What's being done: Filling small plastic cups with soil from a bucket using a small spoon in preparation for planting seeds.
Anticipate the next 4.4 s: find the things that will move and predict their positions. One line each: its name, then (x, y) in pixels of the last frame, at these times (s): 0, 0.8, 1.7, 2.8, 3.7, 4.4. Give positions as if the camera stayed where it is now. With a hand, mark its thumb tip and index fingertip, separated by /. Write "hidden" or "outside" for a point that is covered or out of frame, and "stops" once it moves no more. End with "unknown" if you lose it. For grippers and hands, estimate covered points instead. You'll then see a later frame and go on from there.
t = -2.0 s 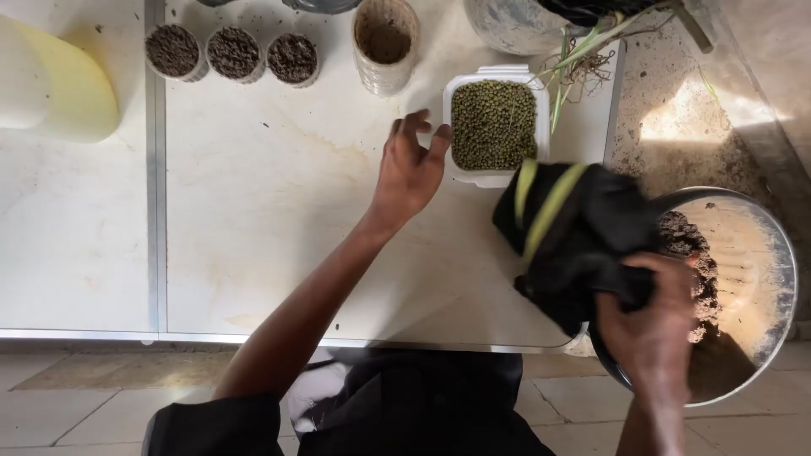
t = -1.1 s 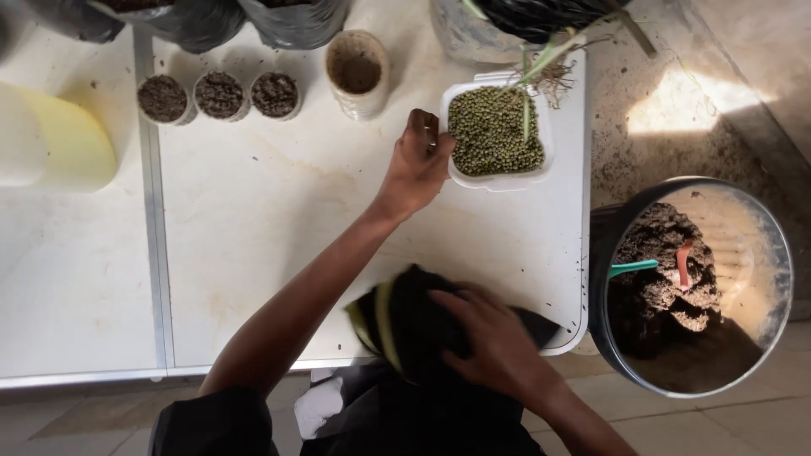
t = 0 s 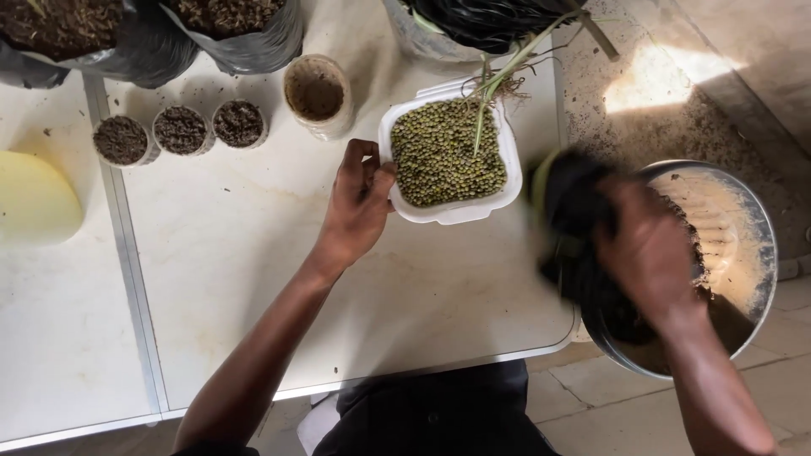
black cloth with yellow-green trim: (578, 228) (421, 286) (191, 295) (174, 314) stops
white tub of green mung beans: (447, 153) (467, 154) (480, 155) (463, 172) (453, 177) (453, 177)
uprooted plant with bare roots: (503, 79) (503, 79) (503, 79) (584, 23) (556, 14) (556, 14)
left hand: (392, 164)/(380, 169) (404, 160)/(401, 159) (419, 162)/(406, 161) (444, 155)/(438, 119) (365, 126)/(260, 50) (367, 129)/(311, 74)
right hand: (607, 222)/(603, 183) (432, 289)/(413, 242) (267, 359)/(231, 301) (574, 23)/outside (519, 130)/(481, 101) (319, 138)/(331, 57)

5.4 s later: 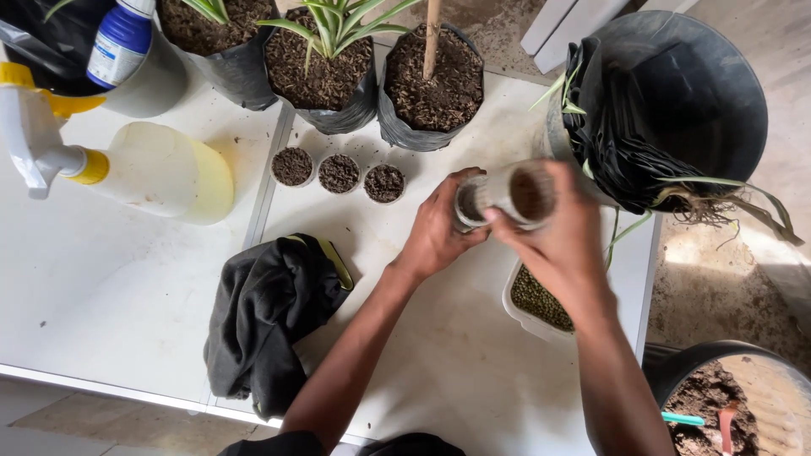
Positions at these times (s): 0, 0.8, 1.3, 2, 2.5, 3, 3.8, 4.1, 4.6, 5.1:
stack of clear plastic cups: (502, 200) (452, 193) (464, 196) (455, 201) stops
small clear plastic cup: hidden (449, 185) (465, 189) (482, 189) (526, 305) (607, 407) (662, 424) stops
small teal plastic spoon: (683, 418) (683, 418) (683, 418) (683, 418) (683, 418) (683, 418) (671, 363) (647, 374) (674, 390) (672, 377)
left hand: (493, 226)/(477, 173) (478, 210)/(442, 157) (484, 212)/(459, 160) (479, 220)/(462, 166) (540, 317)/(521, 265) (611, 436)/(634, 378) (670, 448)/(673, 401) (661, 444)/(675, 406) (653, 441)/(673, 404) (649, 439)/(670, 406)
right hand: (487, 214)/(530, 165) (459, 234)/(496, 166) (476, 228)/(487, 176) (466, 221)/(501, 144) (497, 338)/(560, 272) (787, 453)/outside (686, 360)/(683, 378) (664, 356)/(657, 366) (685, 380)/(665, 377) (677, 362)/(677, 389)

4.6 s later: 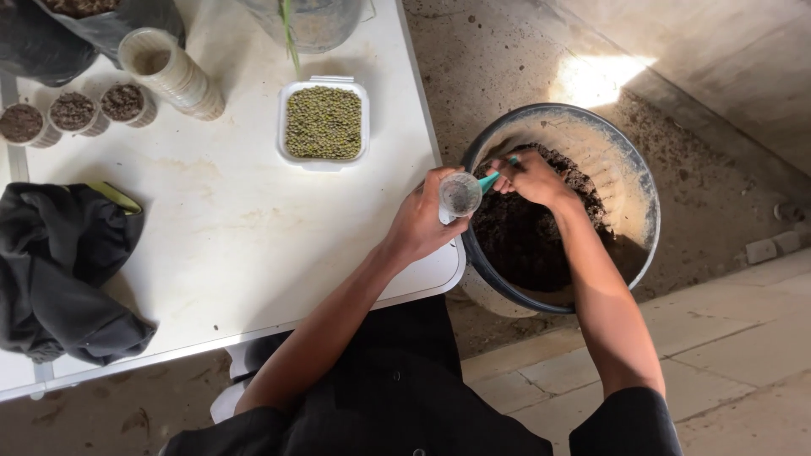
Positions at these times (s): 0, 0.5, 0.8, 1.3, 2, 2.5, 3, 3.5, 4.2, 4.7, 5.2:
small clear plastic cup: (459, 196) (461, 197) (461, 198) (462, 196) (516, 148) (532, 166) (515, 186) (534, 171) (530, 175) (530, 173) (521, 184)
small teal plastic spoon: (492, 179) (491, 171) (485, 181) (567, 180) (615, 205) (603, 173) (580, 164) (604, 193) (583, 223) (548, 217) (602, 189)
left hand: (466, 217)/(457, 173) (465, 218)/(456, 177) (465, 220)/(457, 179) (467, 217)/(458, 176) (528, 164)/(504, 130) (558, 190)/(526, 138) (539, 211)/(497, 178) (547, 189)/(522, 159) (547, 195)/(520, 158) (544, 194)/(518, 159) (537, 202)/(506, 170)
right hand: (494, 165)/(489, 175) (492, 157)/(505, 181) (481, 164)/(489, 186) (577, 193)/(597, 182) (632, 210)/(630, 215) (612, 177)/(615, 174) (593, 159)/(597, 159) (632, 214)/(631, 219) (612, 229)/(616, 238) (568, 239)/(573, 240) (620, 192)/(615, 188)

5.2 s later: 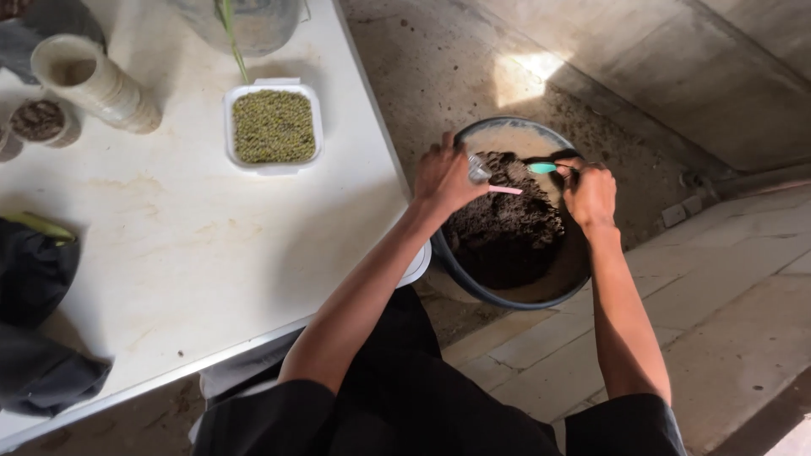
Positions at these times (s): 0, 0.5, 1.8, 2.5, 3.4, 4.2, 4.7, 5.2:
small teal plastic spoon: (546, 167) (534, 187) (514, 181) hidden hidden hidden (480, 240) (474, 242)
right hand: (562, 169)/(557, 166) (544, 197)/(539, 191) (535, 187)/(524, 183) (491, 235)/(478, 227) (499, 213)/(496, 211) (497, 228)/(483, 224) (504, 247)/(479, 239) (489, 243)/(481, 243)

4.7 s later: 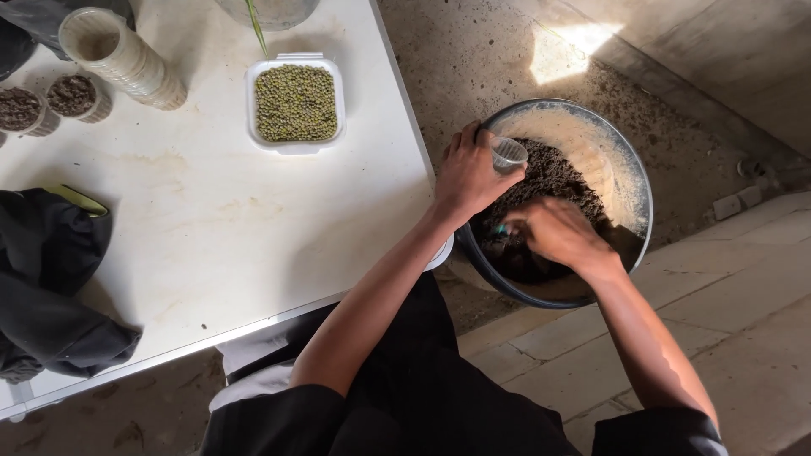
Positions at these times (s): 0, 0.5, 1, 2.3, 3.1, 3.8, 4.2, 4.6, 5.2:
small clear plastic cup: (508, 156) (507, 155) (508, 155) (505, 154) (455, 147) (433, 150) (437, 154) (439, 153) (444, 159)
small teal plastic spoon: (503, 228) (497, 230) (499, 230) (533, 164) (517, 122) (454, 155) (466, 144) (466, 153) (521, 148)
left hand: (530, 164)/(490, 140) (528, 167)/(489, 141) (532, 167)/(490, 142) (513, 176)/(496, 136) (469, 162)/(447, 121) (457, 163)/(428, 127) (457, 167)/(432, 130) (457, 168)/(434, 130) (458, 175)/(439, 137)
right hand: (530, 237)/(502, 227) (513, 232)/(504, 231) (530, 226)/(509, 231) (542, 166)/(534, 165) (536, 110)/(520, 108) (465, 157)/(452, 159) (476, 135)/(467, 138) (468, 149)/(467, 151) (526, 138)/(520, 136)

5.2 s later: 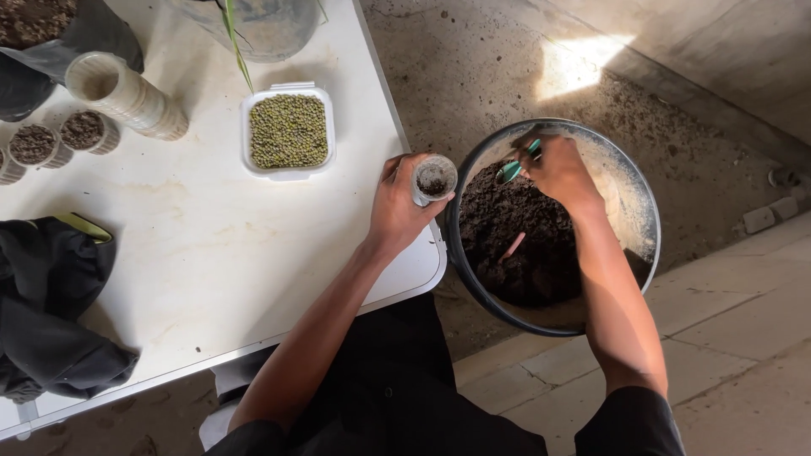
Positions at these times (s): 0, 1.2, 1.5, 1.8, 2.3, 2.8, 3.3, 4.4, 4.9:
small teal plastic spoon: (516, 166) (497, 169) (504, 163) (521, 155) (458, 180) (466, 181) (453, 188) (454, 191) (457, 199)
left hand: (449, 196)/(427, 159) (450, 197)/(428, 160) (451, 199)/(427, 162) (449, 199)/(427, 162) (451, 199)/(430, 161) (454, 203)/(426, 168) (459, 196)/(439, 172) (460, 200)/(431, 167) (446, 199)/(438, 170)
right hand: (521, 156)/(515, 153) (495, 163)/(501, 166) (509, 155)/(507, 154) (529, 147)/(526, 151) (462, 179)/(461, 182) (482, 168)/(476, 166) (455, 183)/(455, 177) (467, 184)/(462, 187) (468, 187)/(458, 191)

